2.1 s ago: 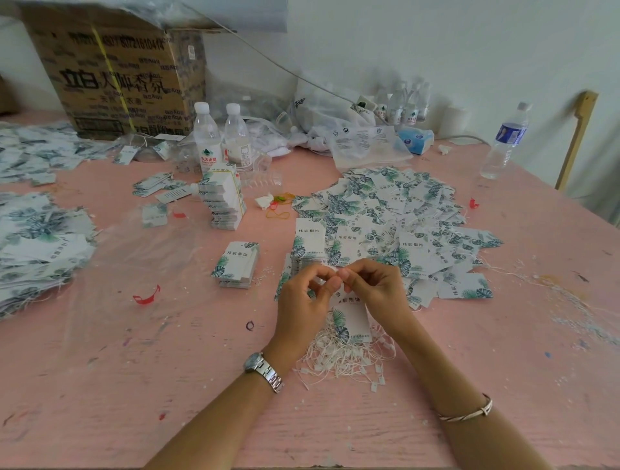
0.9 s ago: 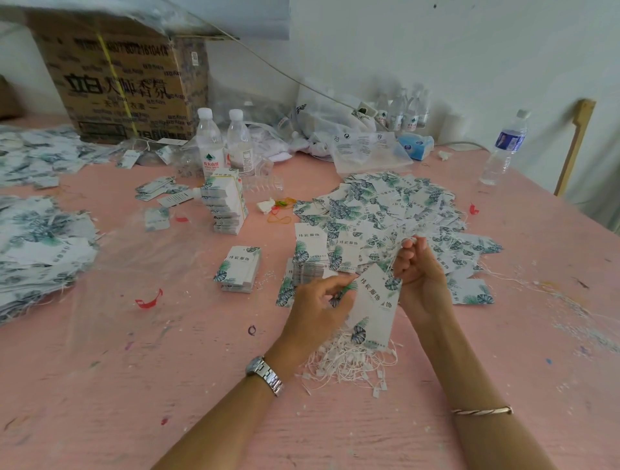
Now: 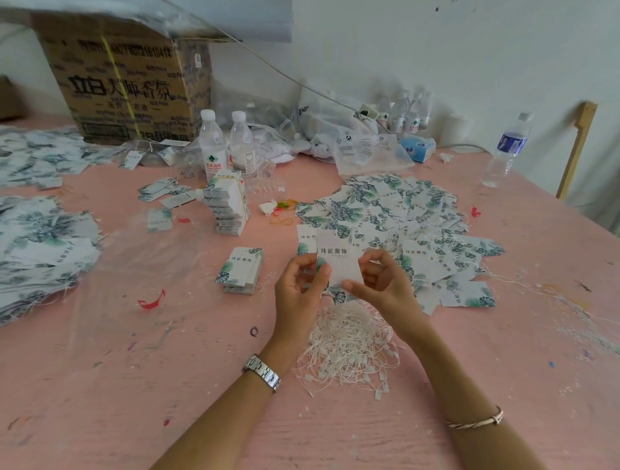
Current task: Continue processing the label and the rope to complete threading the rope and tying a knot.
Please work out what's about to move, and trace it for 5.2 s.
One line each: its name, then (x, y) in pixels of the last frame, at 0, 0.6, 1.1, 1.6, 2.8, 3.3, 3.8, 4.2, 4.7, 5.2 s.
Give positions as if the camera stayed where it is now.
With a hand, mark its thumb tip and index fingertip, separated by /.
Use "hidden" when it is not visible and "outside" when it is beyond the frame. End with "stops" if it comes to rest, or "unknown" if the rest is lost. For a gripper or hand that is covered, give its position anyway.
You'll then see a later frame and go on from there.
leaf-print paper label set with string: (338, 264) (410, 241) hidden hidden hidden hidden hidden hidden hidden hidden
white tag string: hidden hidden hidden (338, 284) (372, 275) (411, 270) (384, 265) (349, 283) (352, 277) (354, 275)
left hand: (327, 266)/(320, 258) (336, 278)/(333, 278) (331, 299)/(326, 298) (332, 278)/(327, 279) (336, 278)/(333, 277) (346, 295)/(345, 294) (354, 292)/(350, 290) (344, 284)/(345, 275) (319, 273)/(308, 247) (304, 266)/(305, 257)
right hand: (343, 282)/(356, 265) (410, 257)/(411, 245) (402, 269)/(418, 255) (338, 282)/(339, 287) (409, 255)/(404, 261) (425, 245)/(418, 251) (389, 252)/(390, 266) (349, 286)/(350, 293) (354, 278)/(354, 283) (355, 276)/(356, 279)

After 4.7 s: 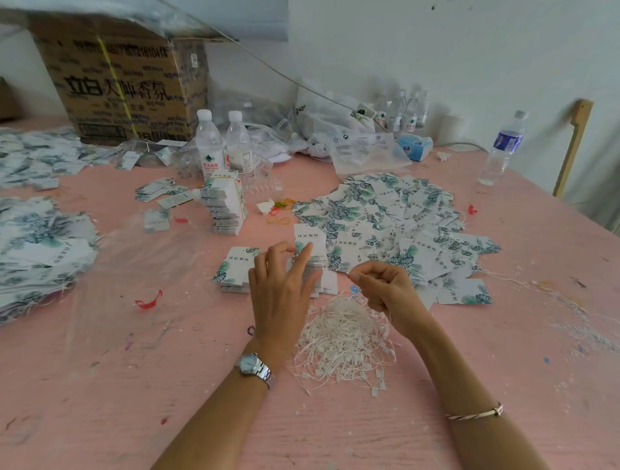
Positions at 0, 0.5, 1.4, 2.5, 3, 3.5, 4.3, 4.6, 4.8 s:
leaf-print paper label: (310, 243) (309, 245) (312, 247) (342, 286) (343, 301) (344, 304) (346, 307) stops
left hand: (316, 272)/(305, 246) (301, 265)/(302, 256) (302, 261)/(306, 256) (332, 272)/(317, 247) (334, 273)/(334, 256) (339, 274)/(336, 257) (338, 277)/(334, 272) (331, 271)/(328, 269) (263, 247)/(257, 238)
right hand: (351, 277)/(351, 281) (351, 274)/(352, 278) (356, 268)/(357, 271) (356, 266)/(357, 266) (353, 269)/(349, 269) (354, 282)/(344, 273) (348, 268)/(337, 262) (346, 274)/(346, 281) (348, 275)/(347, 281)

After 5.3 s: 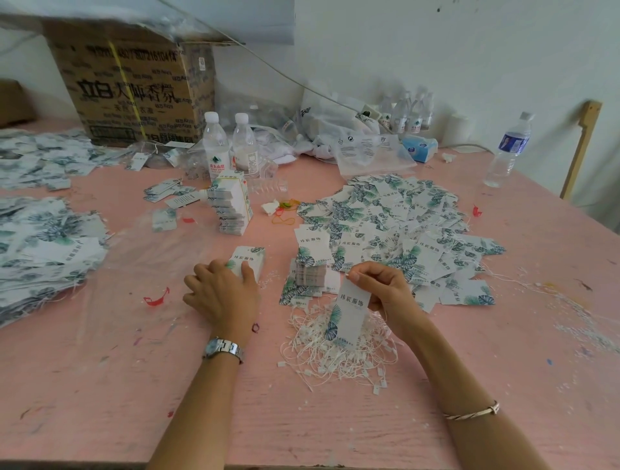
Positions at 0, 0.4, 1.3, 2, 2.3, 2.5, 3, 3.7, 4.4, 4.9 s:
leaf-print paper label: (246, 259) (243, 262) (240, 261) (238, 262) (233, 258) (238, 249) (314, 272) (339, 281) (344, 310) (338, 308)
white tag string: (346, 273) (345, 274) (346, 273) (346, 274) (346, 274) (347, 274) (351, 268) (357, 262) (352, 275) (361, 272)
left hand: (243, 263)/(219, 269) (237, 260)/(221, 262) (226, 256)/(219, 259) (218, 254)/(219, 261) (215, 250)/(215, 255) (222, 241)/(225, 254) (303, 254)/(296, 277) (324, 263)/(312, 287) (349, 277)/(344, 271) (324, 270)/(322, 276)
right hand: (349, 275)/(349, 282) (350, 275)/(350, 282) (350, 274)/(350, 282) (349, 274)/(351, 281) (350, 274)/(351, 283) (351, 273)/(350, 282) (353, 268)/(353, 275) (360, 274)/(355, 271) (356, 283)/(351, 282) (385, 268)/(389, 263)

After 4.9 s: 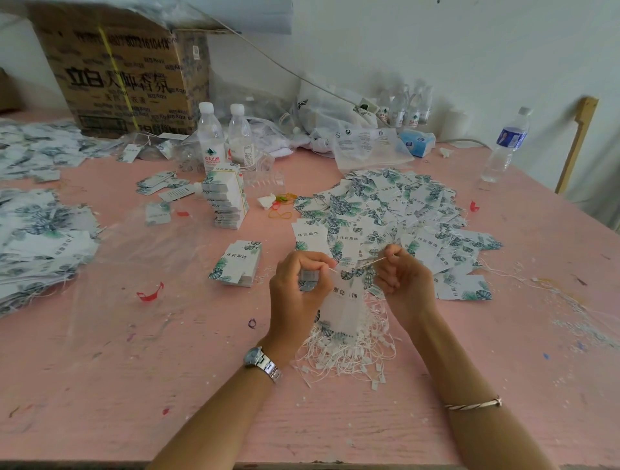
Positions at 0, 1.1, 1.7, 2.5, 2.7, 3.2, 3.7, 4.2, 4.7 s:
leaf-print paper label: (338, 303) (336, 313) (335, 315) (336, 315) (337, 314) (336, 317) (337, 317) (341, 315) (354, 306)
white tag string: (360, 266) (344, 270) (344, 271) (340, 271) (341, 271) (344, 277) (344, 278) (363, 266) (381, 257)
left hand: (323, 265)/(320, 271) (339, 270)/(337, 265) (339, 274)/(339, 269) (339, 277)/(336, 277) (340, 276)/(336, 278) (342, 280)/(341, 283) (344, 281)/(341, 285) (339, 274)/(345, 263) (352, 288)/(356, 271)
right hand: (384, 263)/(388, 258) (350, 266)/(346, 269) (348, 269)/(345, 269) (343, 273)/(344, 273) (343, 273)/(342, 276) (343, 275)/(346, 284) (343, 277)/(346, 286) (368, 253)/(373, 262) (396, 242)/(399, 245)

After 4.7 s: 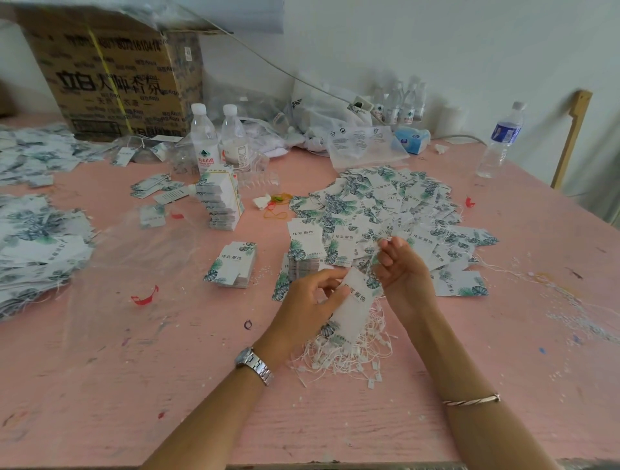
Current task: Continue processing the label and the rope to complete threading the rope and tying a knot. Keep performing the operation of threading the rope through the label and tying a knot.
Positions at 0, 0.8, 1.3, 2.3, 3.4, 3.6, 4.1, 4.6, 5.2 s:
leaf-print paper label: (353, 307) (331, 263) (414, 227) hidden hidden hidden hidden hidden hidden
leaf-print paper label: (350, 305) (328, 261) (414, 225) hidden hidden hidden hidden hidden hidden
white tag string: hidden hidden hidden (344, 289) (340, 272) (338, 265) (343, 257) (348, 260) (345, 254)
left hand: (347, 287)/(351, 270) (317, 257)/(307, 253) (322, 259)/(316, 264) (344, 288)/(340, 283) (332, 267)/(331, 272) (316, 257)/(317, 264) (322, 259)/(323, 267) (333, 266)/(335, 264) (313, 257)/(317, 245)
right hand: (390, 240)/(393, 243) (340, 271)/(346, 255) (407, 241)/(418, 228) (344, 283)/(346, 288) (347, 279)/(351, 289) (357, 275)/(357, 282) (367, 249)/(367, 263) (362, 254)/(363, 259) (374, 256)/(368, 250)

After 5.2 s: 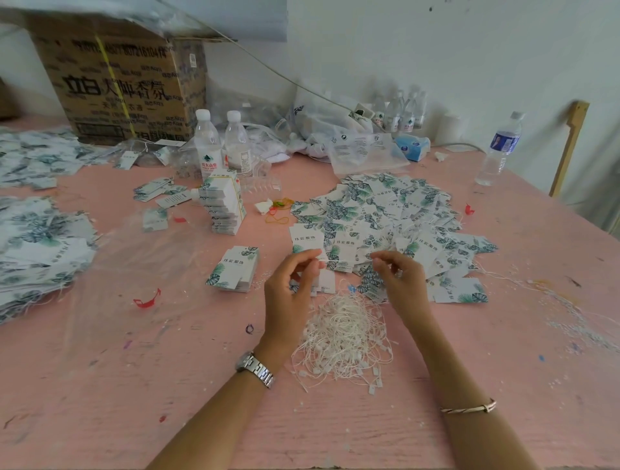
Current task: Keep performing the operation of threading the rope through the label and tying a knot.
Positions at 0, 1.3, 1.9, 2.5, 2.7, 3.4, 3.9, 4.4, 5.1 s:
leaf-print paper label: (307, 239) (307, 239) (307, 239) (307, 239) (307, 239) (309, 245) (309, 243) (347, 268) (333, 288)
white tag string: (347, 260) (338, 271) (335, 278) (351, 272) (355, 272) (350, 272) (351, 271) (361, 258) (342, 276)
left hand: (315, 262)/(320, 251) (323, 271)/(327, 261) (332, 278)/(331, 268) (309, 268)/(299, 247) (296, 269)/(294, 251) (295, 261)/(294, 257) (293, 259)/(296, 249) (339, 282)/(337, 280) (316, 262)/(305, 241)
right hand: (375, 261)/(369, 256) (348, 266)/(350, 274) (333, 282)/(333, 283) (350, 268)/(350, 271) (356, 264)/(356, 267) (352, 267)/(353, 270) (351, 266)/(352, 269) (363, 259)/(363, 259) (343, 275)/(343, 276)

